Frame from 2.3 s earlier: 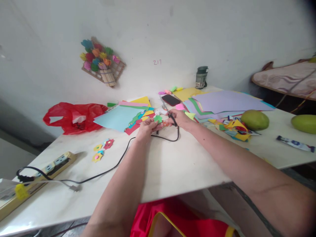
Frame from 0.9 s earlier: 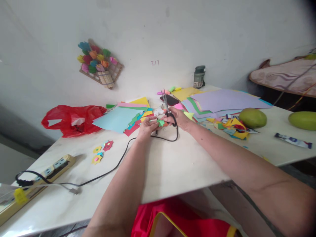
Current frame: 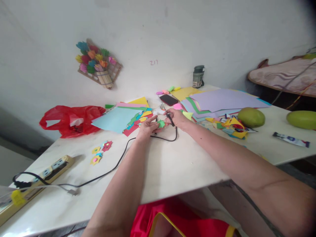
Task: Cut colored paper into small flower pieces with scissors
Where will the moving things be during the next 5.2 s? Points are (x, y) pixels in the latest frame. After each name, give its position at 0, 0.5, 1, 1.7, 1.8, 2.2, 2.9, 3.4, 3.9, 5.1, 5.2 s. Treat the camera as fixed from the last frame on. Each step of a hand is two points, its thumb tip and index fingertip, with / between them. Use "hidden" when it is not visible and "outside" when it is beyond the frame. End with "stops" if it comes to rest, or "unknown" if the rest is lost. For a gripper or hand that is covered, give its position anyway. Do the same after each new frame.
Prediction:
black-handled scissors: (167, 114) (166, 114) (166, 112) (168, 111) (169, 111) (166, 113) (166, 112) (166, 113) (163, 115) (167, 121) (167, 121)
left hand: (161, 124)/(158, 116) (160, 123)/(157, 116) (159, 125)/(157, 116) (160, 123)/(155, 124) stops
right hand: (161, 122)/(164, 115) (161, 124)/(163, 117) (162, 122)/(165, 115) (164, 118)/(167, 116) (163, 117)/(167, 114) (162, 123)/(164, 117) (164, 122)/(165, 116) (163, 122)/(164, 116) (163, 125)/(161, 118) (166, 128)/(168, 127) (166, 129)/(169, 127)

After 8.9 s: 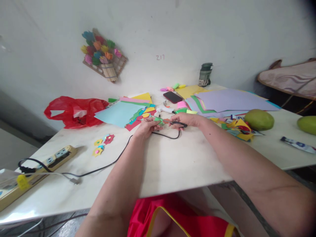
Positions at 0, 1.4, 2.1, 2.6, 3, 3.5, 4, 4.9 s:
black-handled scissors: (170, 122) (170, 121) (170, 120) (170, 120) (170, 114) (168, 110) stops
right hand: (170, 129)/(169, 127) (169, 128)/(169, 126) (170, 128)/(169, 126) (169, 128)/(169, 125) (168, 123)/(169, 120) (163, 120)/(165, 114) (165, 120)/(165, 113) (166, 120)/(164, 113)

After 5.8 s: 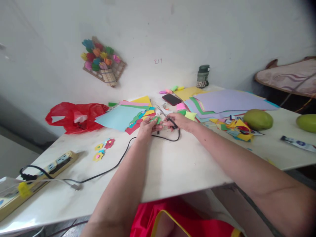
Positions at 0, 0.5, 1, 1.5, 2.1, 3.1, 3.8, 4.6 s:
right hand: (161, 126)/(165, 122) (160, 127)/(165, 126) (165, 128)/(169, 129) (165, 129)/(169, 129) stops

